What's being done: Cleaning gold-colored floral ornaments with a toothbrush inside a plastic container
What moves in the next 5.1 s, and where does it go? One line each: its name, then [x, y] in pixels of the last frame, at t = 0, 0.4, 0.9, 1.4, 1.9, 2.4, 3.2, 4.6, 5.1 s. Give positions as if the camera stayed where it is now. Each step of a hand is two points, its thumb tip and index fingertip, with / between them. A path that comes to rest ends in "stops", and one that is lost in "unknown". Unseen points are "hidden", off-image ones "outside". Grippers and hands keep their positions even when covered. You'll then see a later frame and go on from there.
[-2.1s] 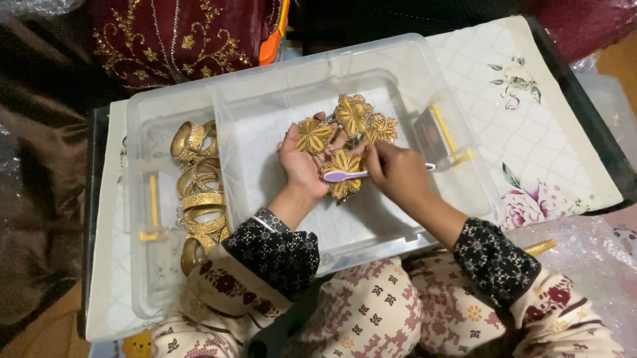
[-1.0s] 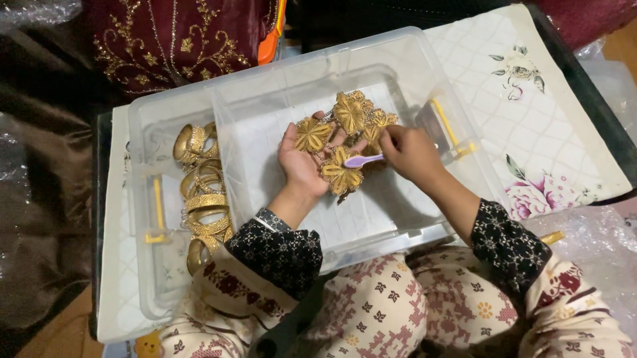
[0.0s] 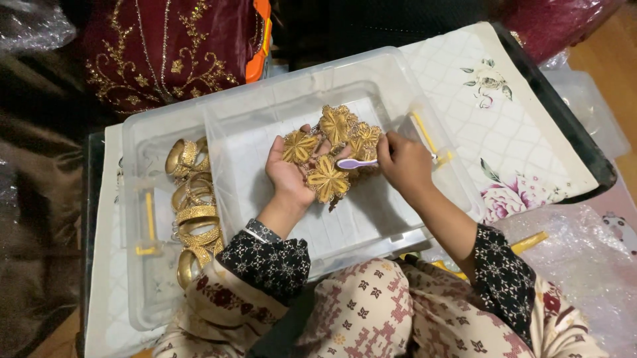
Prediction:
purple and white toothbrush: [376, 161] [362, 175] [368, 170] [365, 173] [376, 159] [362, 177] [368, 183] [376, 167] [362, 187]
left hand: [281, 133]/[310, 122] [282, 132]/[312, 118] [284, 136]/[310, 126] [291, 134]/[318, 123] [284, 136]/[313, 130] [286, 139]/[317, 133] [286, 141]/[311, 133] [285, 134]/[315, 126] [296, 139]/[325, 135]
right hand: [380, 141]/[388, 154] [364, 154]/[372, 165] [367, 149]/[374, 158] [362, 152]/[372, 163] [386, 134]/[391, 153] [361, 156]/[370, 166] [365, 161]/[377, 173] [378, 143]/[385, 159] [363, 161]/[373, 174]

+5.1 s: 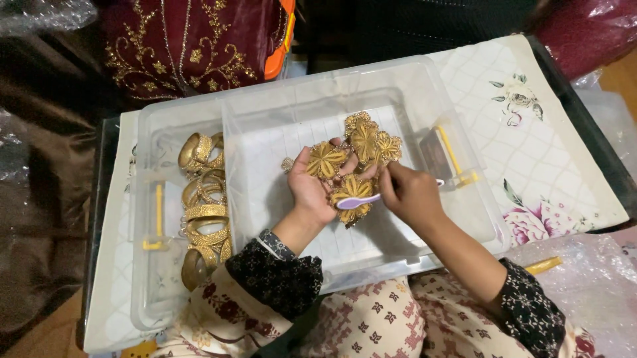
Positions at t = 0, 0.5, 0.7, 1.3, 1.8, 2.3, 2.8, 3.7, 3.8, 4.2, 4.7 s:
gold floral ornament chain: [354, 161] [354, 163] [354, 166] [354, 163] [353, 161] [352, 162] [351, 162] [347, 165] [346, 165] [351, 170] [352, 175]
purple and white toothbrush: [377, 198] [377, 196] [390, 183] [390, 182] [383, 186] [376, 198] [382, 194] [394, 177] [408, 163] [392, 192] [388, 205]
left hand: [312, 144]/[342, 141] [309, 146]/[339, 141] [307, 150]/[339, 140] [302, 143]/[336, 141] [308, 143]/[340, 140] [304, 147]/[335, 137] [301, 143]/[333, 138] [298, 147]/[326, 138] [304, 142]/[332, 135] [311, 137]/[353, 132] [310, 132]/[361, 138]
right hand: [380, 171]/[389, 185] [378, 172]/[386, 186] [396, 158]/[404, 176] [396, 159]/[403, 174] [387, 164]/[392, 176] [375, 175]/[386, 188] [384, 171]/[392, 182] [391, 156]/[392, 157] [405, 153]/[405, 144] [376, 181]/[394, 137] [381, 186]/[389, 184]

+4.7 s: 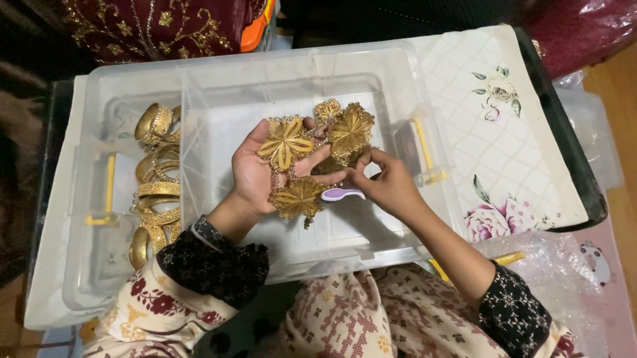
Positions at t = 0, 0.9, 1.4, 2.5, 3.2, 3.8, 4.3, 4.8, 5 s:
gold floral ornament chain: [317, 158] [329, 158] [331, 161] [334, 169] [345, 168] [346, 171] [341, 176] stops
purple and white toothbrush: [353, 193] [389, 167] [395, 172] [403, 181] [411, 174] [409, 177] [400, 175] [403, 164] [403, 162]
left hand: [269, 106]/[327, 118] [284, 122]/[332, 133] [298, 138]/[329, 147] [327, 182]/[325, 185] [325, 206]/[332, 201] [343, 197]/[346, 202] [337, 188]/[349, 190] [332, 175]/[338, 168] [336, 172]/[339, 168]
right hand: [348, 172]/[356, 171] [379, 145]/[381, 160] [382, 146]/[385, 164] [381, 152]/[388, 173] [390, 142]/[394, 168] [389, 147]/[392, 171] [381, 146]/[384, 172] [387, 137]/[387, 166] [387, 142]/[391, 165]

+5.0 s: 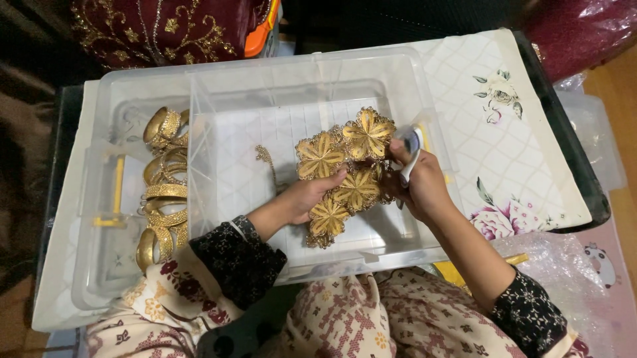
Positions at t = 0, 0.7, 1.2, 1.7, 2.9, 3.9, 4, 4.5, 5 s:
gold floral ornament chain: [345, 172] [341, 176] [337, 175] [331, 168] [305, 139] [307, 139] [304, 139] stops
purple and white toothbrush: [410, 161] [397, 158] [379, 170] [391, 163] [370, 150] [365, 157] [372, 146] [365, 163] [365, 170]
left hand: [343, 172]/[345, 169] [341, 170]/[340, 173] [349, 167]/[348, 177] [329, 154]/[337, 160] [290, 117]/[310, 119] [287, 122]/[303, 121] [288, 120]/[305, 120] [285, 122]/[300, 117] [282, 121]/[298, 117]
right hand: [394, 142]/[398, 165] [379, 153]/[381, 160] [370, 164]/[377, 158] [395, 142]/[396, 147] [378, 162]/[374, 148] [375, 168]/[373, 164] [380, 157]/[381, 154] [371, 168]/[370, 160] [372, 177]/[369, 164]

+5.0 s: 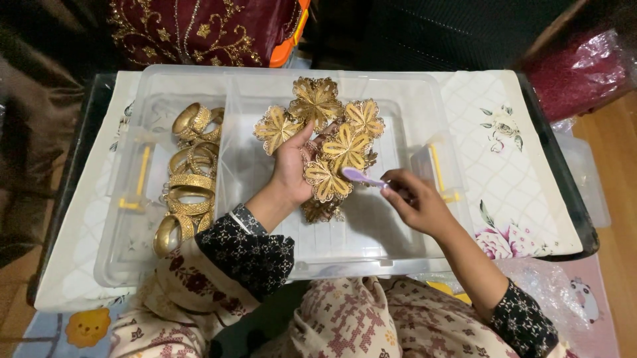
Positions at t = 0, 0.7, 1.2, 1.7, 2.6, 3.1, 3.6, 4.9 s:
gold floral ornament chain: [323, 143] [330, 152] [325, 147] [332, 151] [332, 150] [331, 150] [330, 149] [336, 158]
purple and white toothbrush: [379, 183] [374, 180] [357, 196] [403, 151] [391, 161] [400, 158] [403, 156] [406, 157]
left hand: [306, 128]/[320, 126] [317, 134]/[328, 136] [314, 129]/[329, 133] [321, 136]/[337, 139] [318, 133]/[331, 135] [319, 133]/[331, 136] [321, 132]/[334, 135] [329, 140]/[339, 143]
right hand: [385, 190]/[383, 178] [379, 189]/[380, 178] [368, 203]/[368, 195] [405, 165]/[411, 158] [395, 173]/[396, 165] [400, 172]/[400, 167] [402, 171]/[404, 165] [409, 172]/[408, 167]

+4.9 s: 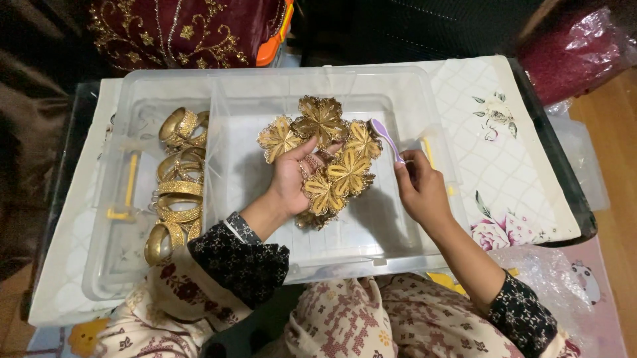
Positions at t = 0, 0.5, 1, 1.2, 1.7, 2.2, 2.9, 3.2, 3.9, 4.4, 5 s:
gold floral ornament chain: [324, 156] [326, 157] [318, 152] [320, 153] [316, 151] [314, 147] [317, 152] [316, 152] [316, 149] [312, 148] [316, 152]
purple and white toothbrush: [395, 151] [392, 153] [397, 147] [371, 177] [365, 184] [374, 176] [374, 171] [379, 167] [375, 176] [374, 182] [372, 171]
left hand: [315, 138]/[327, 140] [314, 145]/[325, 147] [306, 134]/[318, 135] [305, 135]/[317, 137] [299, 134]/[310, 135] [296, 129]/[307, 128] [303, 134]/[316, 135] [301, 134]/[314, 134] [302, 129]/[314, 129] [296, 130]/[306, 131] [300, 134]/[311, 135]
right hand: [399, 166]/[398, 161] [394, 166]/[397, 159] [398, 164]/[396, 159] [376, 183]/[374, 174] [370, 193]/[366, 184] [379, 185]/[374, 180] [377, 183]/[373, 180] [380, 183]/[377, 179] [380, 187]/[374, 183] [378, 188]/[374, 187] [376, 182]/[373, 181]

